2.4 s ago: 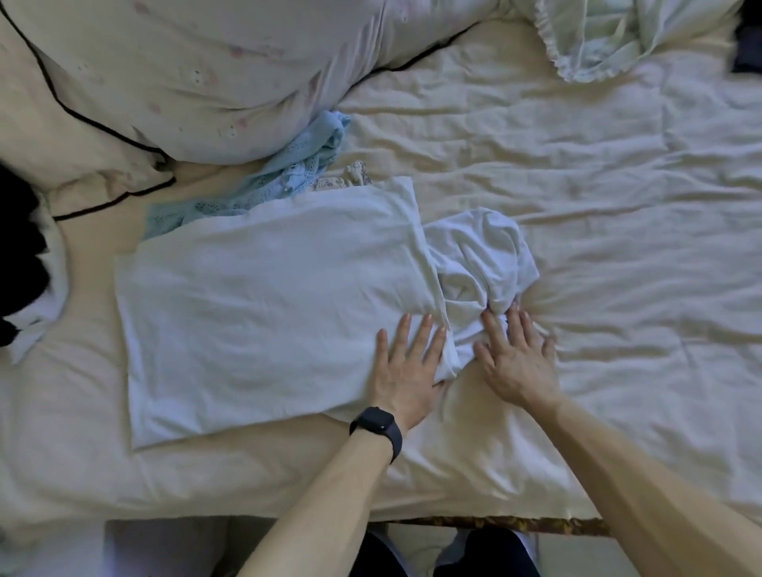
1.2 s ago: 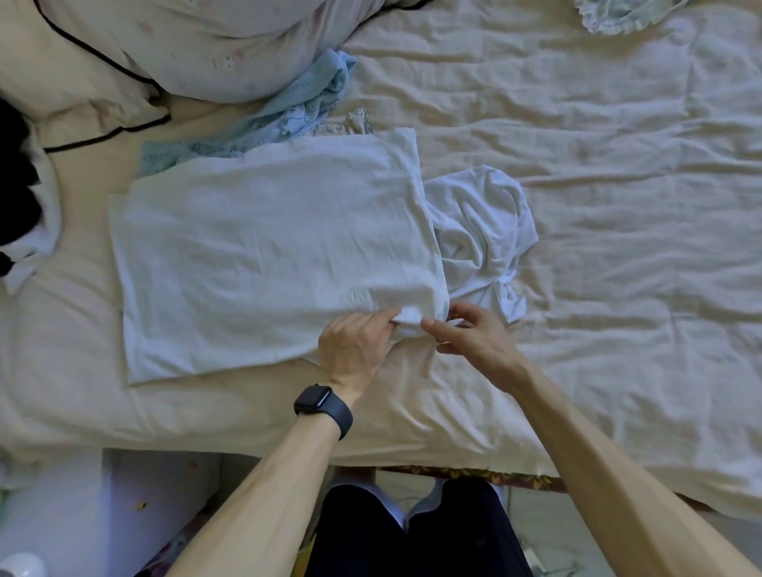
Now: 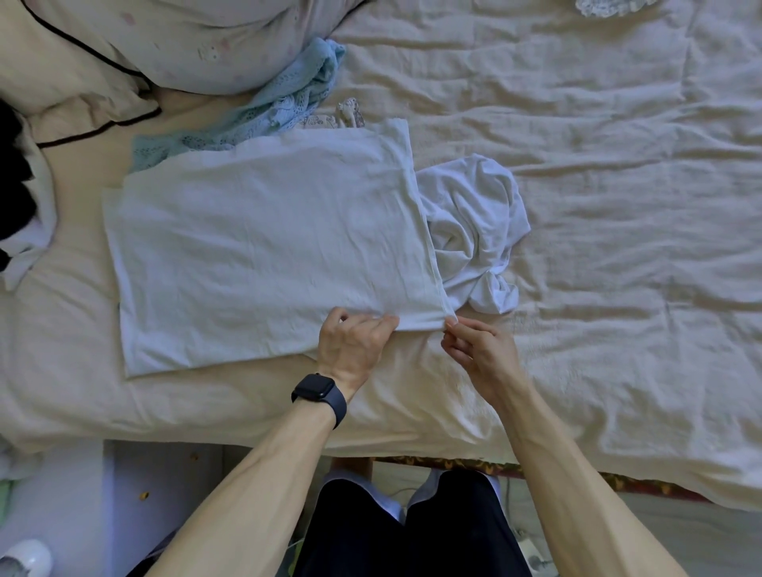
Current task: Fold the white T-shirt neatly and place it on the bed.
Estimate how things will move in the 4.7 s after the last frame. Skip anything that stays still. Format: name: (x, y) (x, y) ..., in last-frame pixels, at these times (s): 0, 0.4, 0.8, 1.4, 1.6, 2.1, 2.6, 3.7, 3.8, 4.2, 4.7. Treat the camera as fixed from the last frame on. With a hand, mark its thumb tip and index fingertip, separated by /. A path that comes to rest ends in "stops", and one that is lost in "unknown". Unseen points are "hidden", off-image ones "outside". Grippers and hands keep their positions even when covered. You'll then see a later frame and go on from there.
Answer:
white T-shirt with dark red print: (276, 247) (275, 250) (273, 252) (227, 253) (230, 253) (150, 273) (144, 263) (176, 289) (173, 320) (167, 420) (144, 367)
left hand: (373, 329)/(382, 332) (364, 333)/(380, 331) (438, 305)/(426, 310) (354, 298)/(358, 293) (344, 300)/(349, 295) (116, 358)/(122, 361) (123, 365)/(130, 373) (120, 375)/(128, 380) (108, 403)/(115, 409) (93, 508)/(90, 484) (64, 353)/(76, 362)
right hand: (446, 323)/(442, 324) (444, 325)/(445, 325) (464, 286)/(462, 296) (348, 183)/(367, 198) (368, 185)/(382, 182) (135, 213)/(148, 200) (102, 256)/(123, 229) (240, 370)/(240, 378) (235, 403)/(235, 411) (242, 496)/(256, 481) (219, 335)/(226, 350)

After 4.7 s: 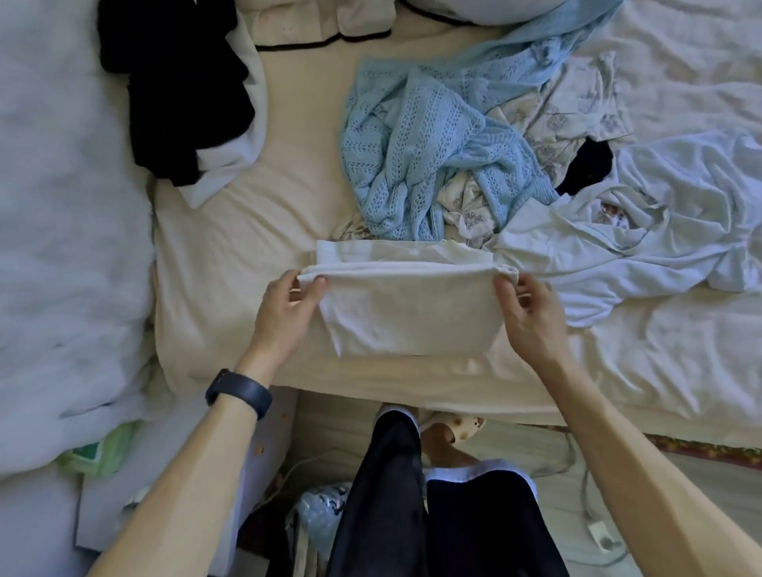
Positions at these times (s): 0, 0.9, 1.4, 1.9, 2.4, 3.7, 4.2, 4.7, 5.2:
white T-shirt with dark red print: (408, 303) (403, 286) (400, 291) (513, 347) hidden hidden outside outside outside
left hand: (322, 278)/(319, 291) (346, 252)/(307, 260) (332, 273)/(330, 270) (409, 297)/(405, 274) unknown
right hand: (502, 277)/(503, 295) (470, 254)/(490, 285) (476, 268)/(465, 277) (648, 360)/(621, 353) unknown

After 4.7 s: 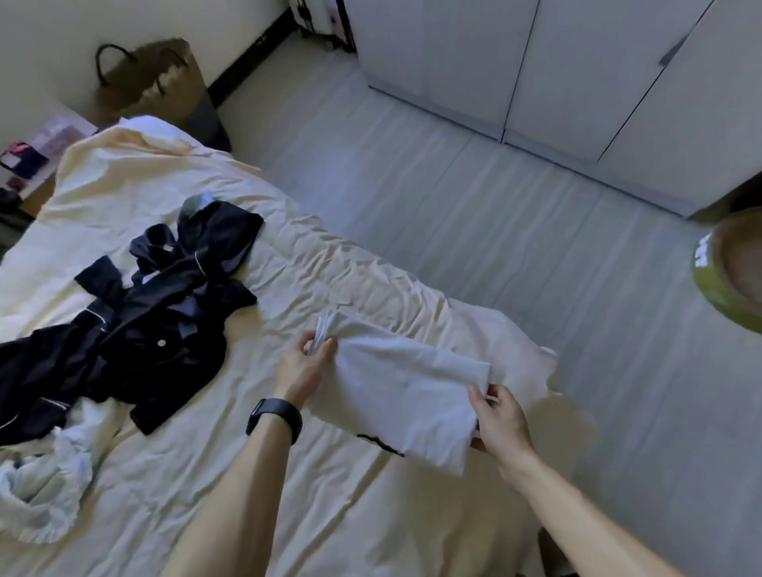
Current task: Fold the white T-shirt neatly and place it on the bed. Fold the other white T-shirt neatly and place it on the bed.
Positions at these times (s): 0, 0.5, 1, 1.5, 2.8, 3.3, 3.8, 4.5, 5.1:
white T-shirt with dark red print: (399, 387) (390, 326) (388, 322) (407, 247) (383, 322) (379, 326) (386, 323) (369, 350) (369, 350)
left hand: (336, 336)/(328, 337) (349, 278)/(342, 278) (341, 295)/(319, 295) (337, 232)/(337, 234) (387, 315)/(386, 289) (371, 305)/(366, 278) (360, 296)/(361, 279) outside unknown
right hand: (469, 388)/(468, 391) (440, 333)/(441, 338) (420, 339)/(430, 355) (456, 270)/(455, 280) (380, 346)/(395, 312) (383, 357)/(401, 318) (417, 363)/(416, 342) outside unknown

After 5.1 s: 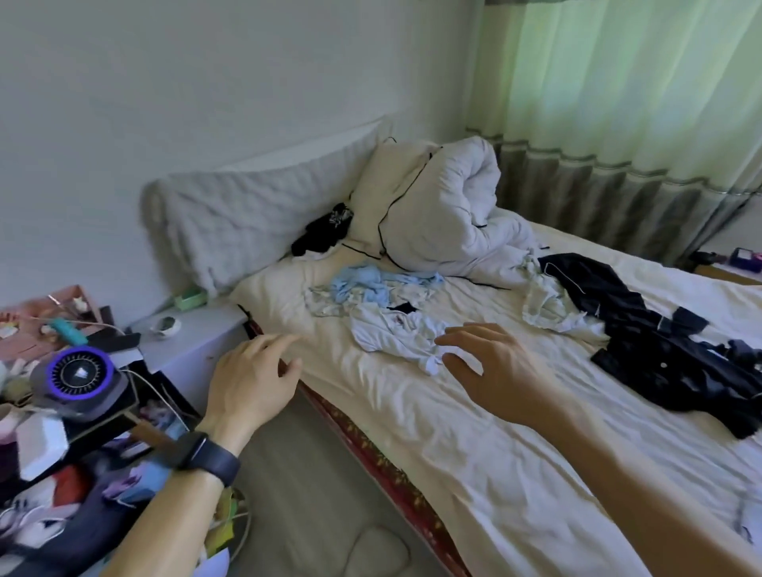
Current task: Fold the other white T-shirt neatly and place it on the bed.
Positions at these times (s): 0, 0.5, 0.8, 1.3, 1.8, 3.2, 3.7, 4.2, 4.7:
white T-shirt with three bears: (399, 333) (399, 333) (399, 333) (399, 333) (403, 333) (357, 232) (362, 220) (332, 187) (326, 179)
left hand: (298, 355)/(297, 331) (227, 293)/(233, 276) (264, 282)/(271, 273) (312, 292)/(320, 291) (319, 315)/(331, 306) (382, 177)/(382, 177) (355, 175)/(352, 181) (335, 111)/(332, 120) (307, 129)/(308, 128)
right hand: (445, 354)/(436, 345) (342, 296)/(340, 289) (344, 295)/(344, 296) (362, 305)/(364, 306) (369, 310)/(372, 312) (360, 159)/(361, 161) (381, 160)/(376, 160) (373, 139)/(374, 138) (369, 133)/(370, 130)

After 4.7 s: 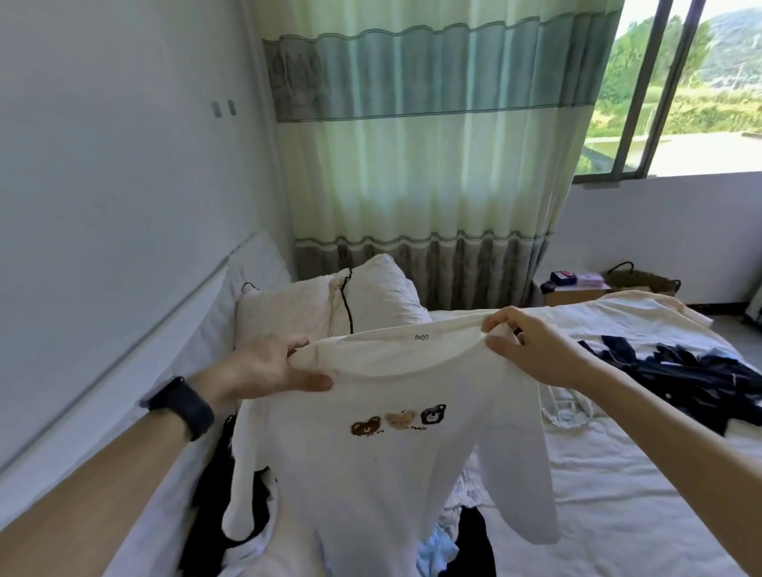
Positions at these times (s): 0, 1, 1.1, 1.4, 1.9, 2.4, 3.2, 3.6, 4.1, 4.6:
white T-shirt with three bears: (387, 446) (367, 467) (373, 467) (400, 498) (436, 546) (495, 566) outside outside outside outside
left hand: (334, 377)/(314, 371) (266, 411)/(248, 411) (268, 410)/(252, 416) (295, 410)/(276, 417) (303, 457)/(314, 439) (289, 445)/(298, 453) (269, 491)/(276, 519) (334, 550)/(306, 526) (305, 473)/(297, 471) (278, 515)/(263, 526)
right hand: (487, 334)/(482, 329) (486, 361)/(485, 381) (484, 364)/(486, 385) (509, 365)/(523, 387) (617, 405)/(631, 431) (678, 468)/(675, 449) (668, 494)/(683, 527) (651, 480)/(685, 522) (639, 477)/(674, 512) (706, 488)/(694, 492)

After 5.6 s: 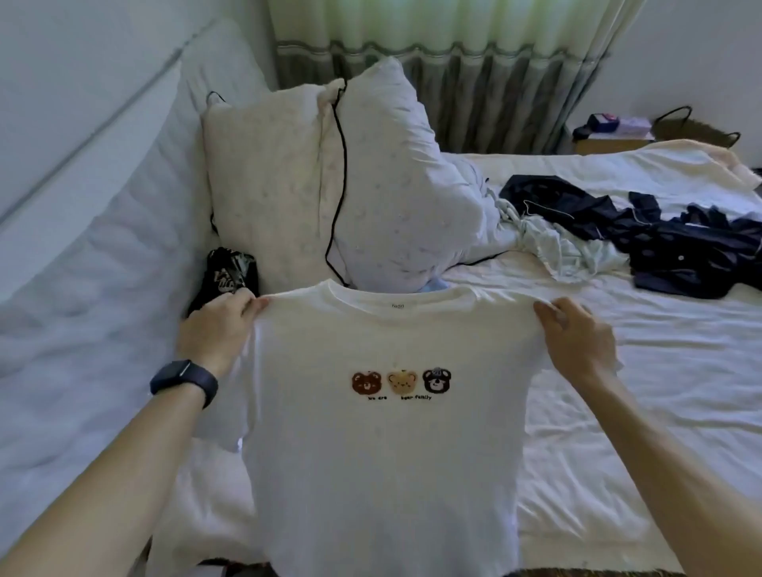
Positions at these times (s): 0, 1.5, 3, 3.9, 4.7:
white T-shirt with three bears: (387, 434) (394, 387) (481, 378) (484, 371) (408, 399)
left hand: (266, 292)/(248, 312) (436, 350)/(439, 331) (536, 336)/(530, 336) (523, 312)/(521, 312) (456, 340)/(439, 343)
right hand: (542, 300)/(545, 313) (508, 361)/(529, 368) (547, 385)/(543, 390) (534, 370)/(546, 375) (492, 386)/(486, 398)

